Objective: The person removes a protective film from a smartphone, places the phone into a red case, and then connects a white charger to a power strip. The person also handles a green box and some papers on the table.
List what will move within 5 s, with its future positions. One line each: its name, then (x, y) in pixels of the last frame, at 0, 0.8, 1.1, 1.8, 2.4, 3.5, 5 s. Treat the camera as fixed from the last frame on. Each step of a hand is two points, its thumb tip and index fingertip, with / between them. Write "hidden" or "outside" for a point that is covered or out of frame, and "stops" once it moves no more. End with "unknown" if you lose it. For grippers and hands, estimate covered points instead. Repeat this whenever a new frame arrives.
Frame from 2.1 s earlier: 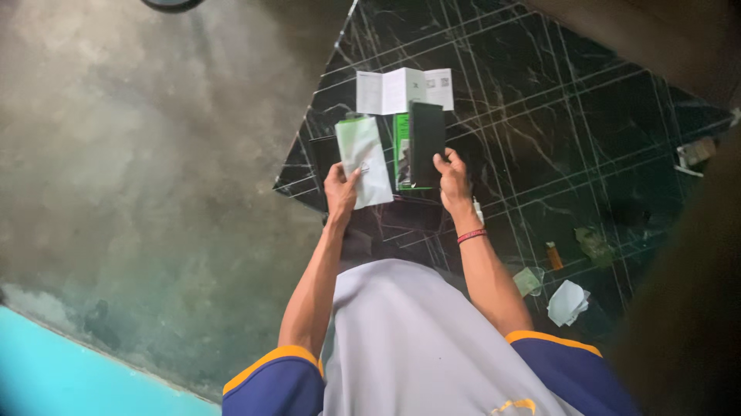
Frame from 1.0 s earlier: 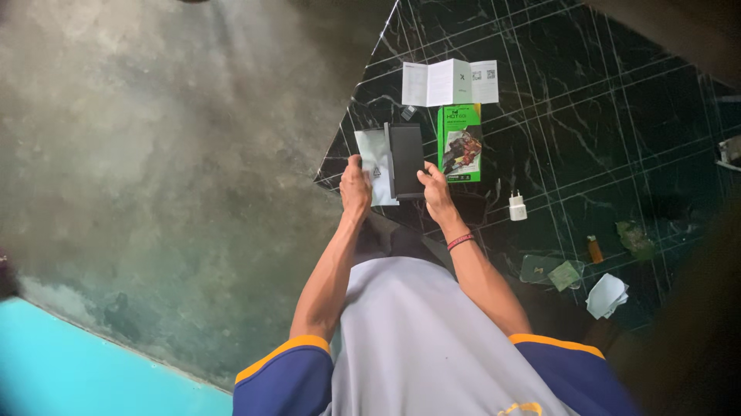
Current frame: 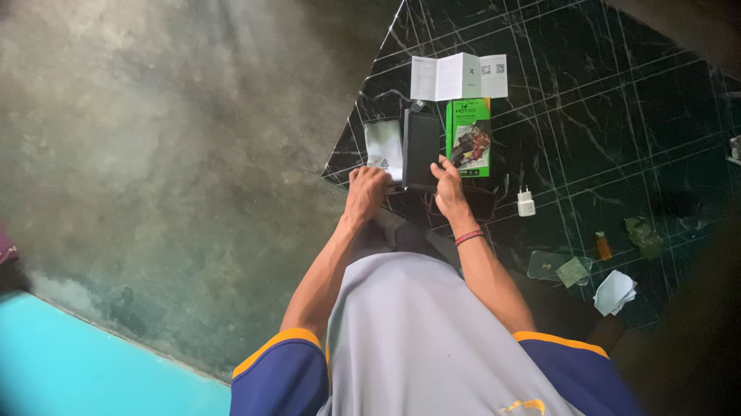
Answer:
black box insert tray: (423, 149) (394, 152) (391, 153) (384, 154) (378, 153) (378, 153) (383, 144)
left hand: (384, 183)/(387, 181) (372, 166)/(367, 154) (374, 169)/(373, 160) (377, 172)/(365, 149) (374, 157)/(354, 122) (379, 161)/(352, 129) (388, 174)/(370, 141)
right hand: (431, 161)/(427, 150) (406, 167)/(413, 150) (408, 164)/(411, 155) (401, 174)/(408, 149) (394, 169)/(395, 136) (390, 179)/(396, 136) (407, 104)/(412, 96)

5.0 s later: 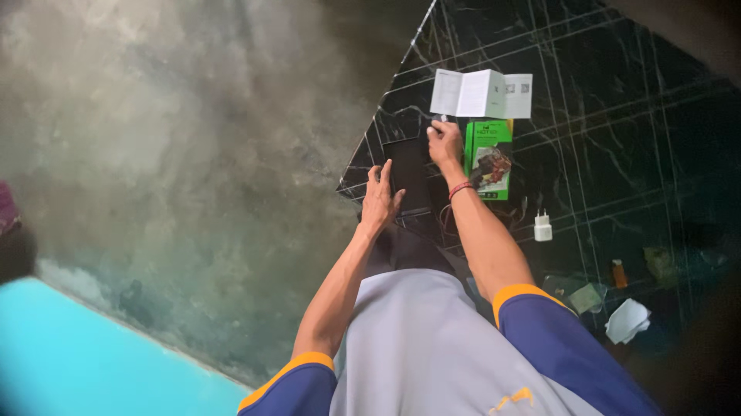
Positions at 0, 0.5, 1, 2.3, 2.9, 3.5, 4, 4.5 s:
small clear SIM pin packet: (439, 122) (408, 174) (406, 209) stops
white folding paper manual: (482, 95) (482, 95) (473, 91) (467, 99) (453, 98) (446, 117) (401, 154) (395, 186)
left hand: (403, 193)/(387, 159) (403, 189)/(395, 157) (441, 143)/(440, 120) (459, 106)/(443, 100) (436, 106)/(445, 108) (400, 138)/(408, 137) (386, 153)/(408, 148) (384, 187)/(395, 184)
right hand: (425, 122)/(431, 115) (411, 180)/(413, 177) (495, 115)/(502, 107) (463, 112)/(461, 101) (499, 97)/(493, 98) (485, 118)/(489, 105) (426, 182)/(415, 159) (425, 191)/(426, 172)

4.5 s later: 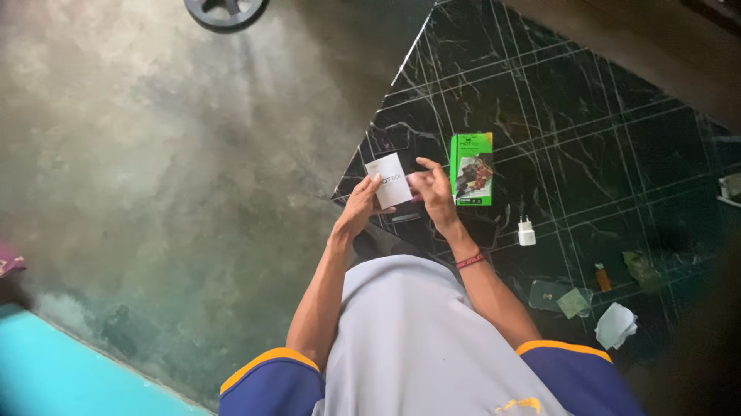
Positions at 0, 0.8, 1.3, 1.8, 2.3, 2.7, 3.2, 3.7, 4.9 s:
white folding paper manual: (389, 180) (394, 174) (386, 180) (386, 173) (387, 175) (392, 164) stops
green phone box lid: (472, 169) (472, 169) (472, 169) (472, 169) (472, 169) (472, 169) (472, 169) (478, 158) (438, 170)
left hand: (378, 177)/(389, 176) (381, 197)/(370, 181) (387, 206)/(384, 175) (386, 197)/(383, 174) (383, 195)/(379, 165) (403, 186)/(402, 161) (452, 193)/(447, 173) (460, 180)/(457, 171) (420, 195)/(413, 178)
right hand: (417, 178)/(418, 163) (405, 196)/(410, 173) (403, 196)/(399, 170) (404, 204)/(402, 188) (399, 208)/(398, 183) (427, 178)/(432, 161) (506, 185)/(514, 175) (496, 161)/(494, 152) (451, 182)/(443, 171)

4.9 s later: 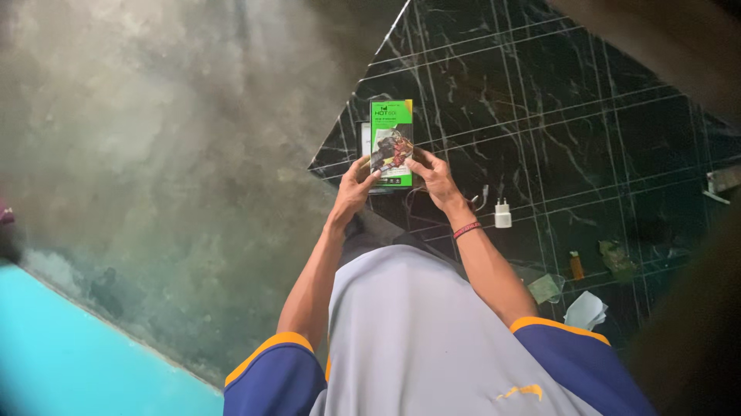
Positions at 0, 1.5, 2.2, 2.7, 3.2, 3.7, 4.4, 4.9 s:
green phone box lid: (391, 143) (372, 157) (377, 158) (380, 157) (380, 158) (374, 156) stops
left hand: (380, 171)/(375, 154) (358, 186)/(353, 168) (365, 186)/(358, 170) (368, 186)/(360, 170) (371, 182)/(363, 170) (367, 184)/(361, 171) (366, 189)/(357, 176) (366, 191)/(359, 177)
right hand: (405, 157)/(400, 146) (412, 165)/(408, 164) (410, 169)/(405, 167) (411, 166)/(406, 164) (395, 169)/(395, 161) (389, 170)/(388, 160) (388, 179)/(390, 164) (389, 182)/(390, 164)

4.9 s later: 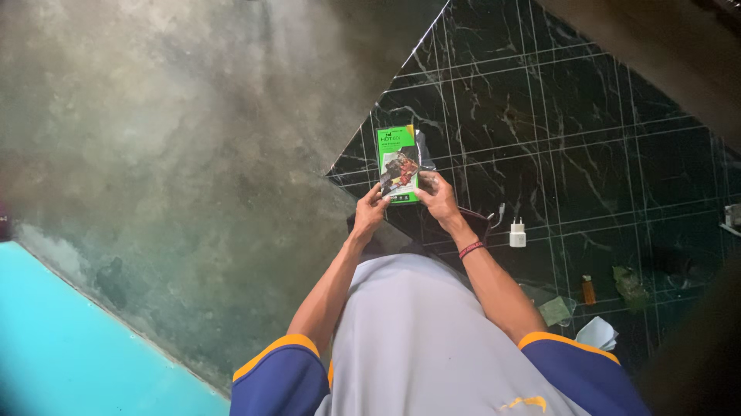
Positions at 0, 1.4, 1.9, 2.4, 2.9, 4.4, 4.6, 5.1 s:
green phone box lid: (398, 164) (403, 165) (445, 151) stops
smartphone in red case: (469, 226) (469, 226) (469, 226) (499, 233) (502, 229) (501, 208) (473, 199) (427, 176)
white charger adapter: (518, 236) (518, 236) (518, 236) (528, 236) (538, 237) (517, 208) (497, 199) (483, 189)
left hand: (389, 198)/(381, 182) (384, 185)/(376, 177) (440, 192)/(443, 181) (486, 243)/(500, 221) (514, 247)/(525, 217) (509, 220)/(503, 179) (485, 206)/(473, 165) (445, 180)/(427, 145)
right hand: (414, 190)/(416, 172) (415, 182)/(418, 173) (477, 191)/(479, 183) (543, 223)/(546, 217) (559, 228)/(566, 219) (517, 209)/(535, 198) (497, 200)/(514, 188) (480, 186)/(496, 174)

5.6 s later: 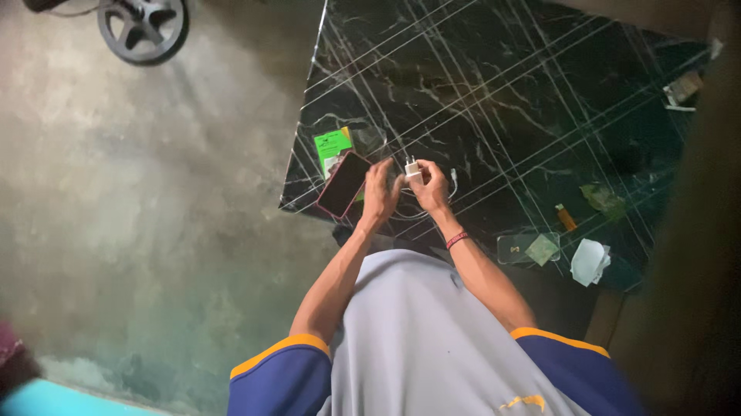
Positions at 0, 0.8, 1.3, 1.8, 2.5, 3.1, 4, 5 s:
white charger adapter: (413, 172) (402, 175) (393, 162) (398, 162) (394, 161) (390, 159) (392, 157) (332, 157)
white USB cable: (410, 214) (423, 206) (417, 201) (425, 211) (425, 213) (426, 215) (426, 212) (442, 179)
left hand: (402, 178)/(390, 159) (394, 167)/(402, 170) (378, 159)/(390, 160) (382, 152)/(398, 153) (377, 154)/(393, 154) (382, 159)/(386, 152) (392, 159)/(392, 151) (318, 153)/(337, 148)
right hand: (405, 171)/(414, 157) (447, 165)/(462, 161) (421, 163)/(421, 158) (422, 164)/(415, 162) (416, 170)/(411, 166) (417, 170)/(414, 166) (415, 165)/(413, 164) (479, 139)/(485, 145)

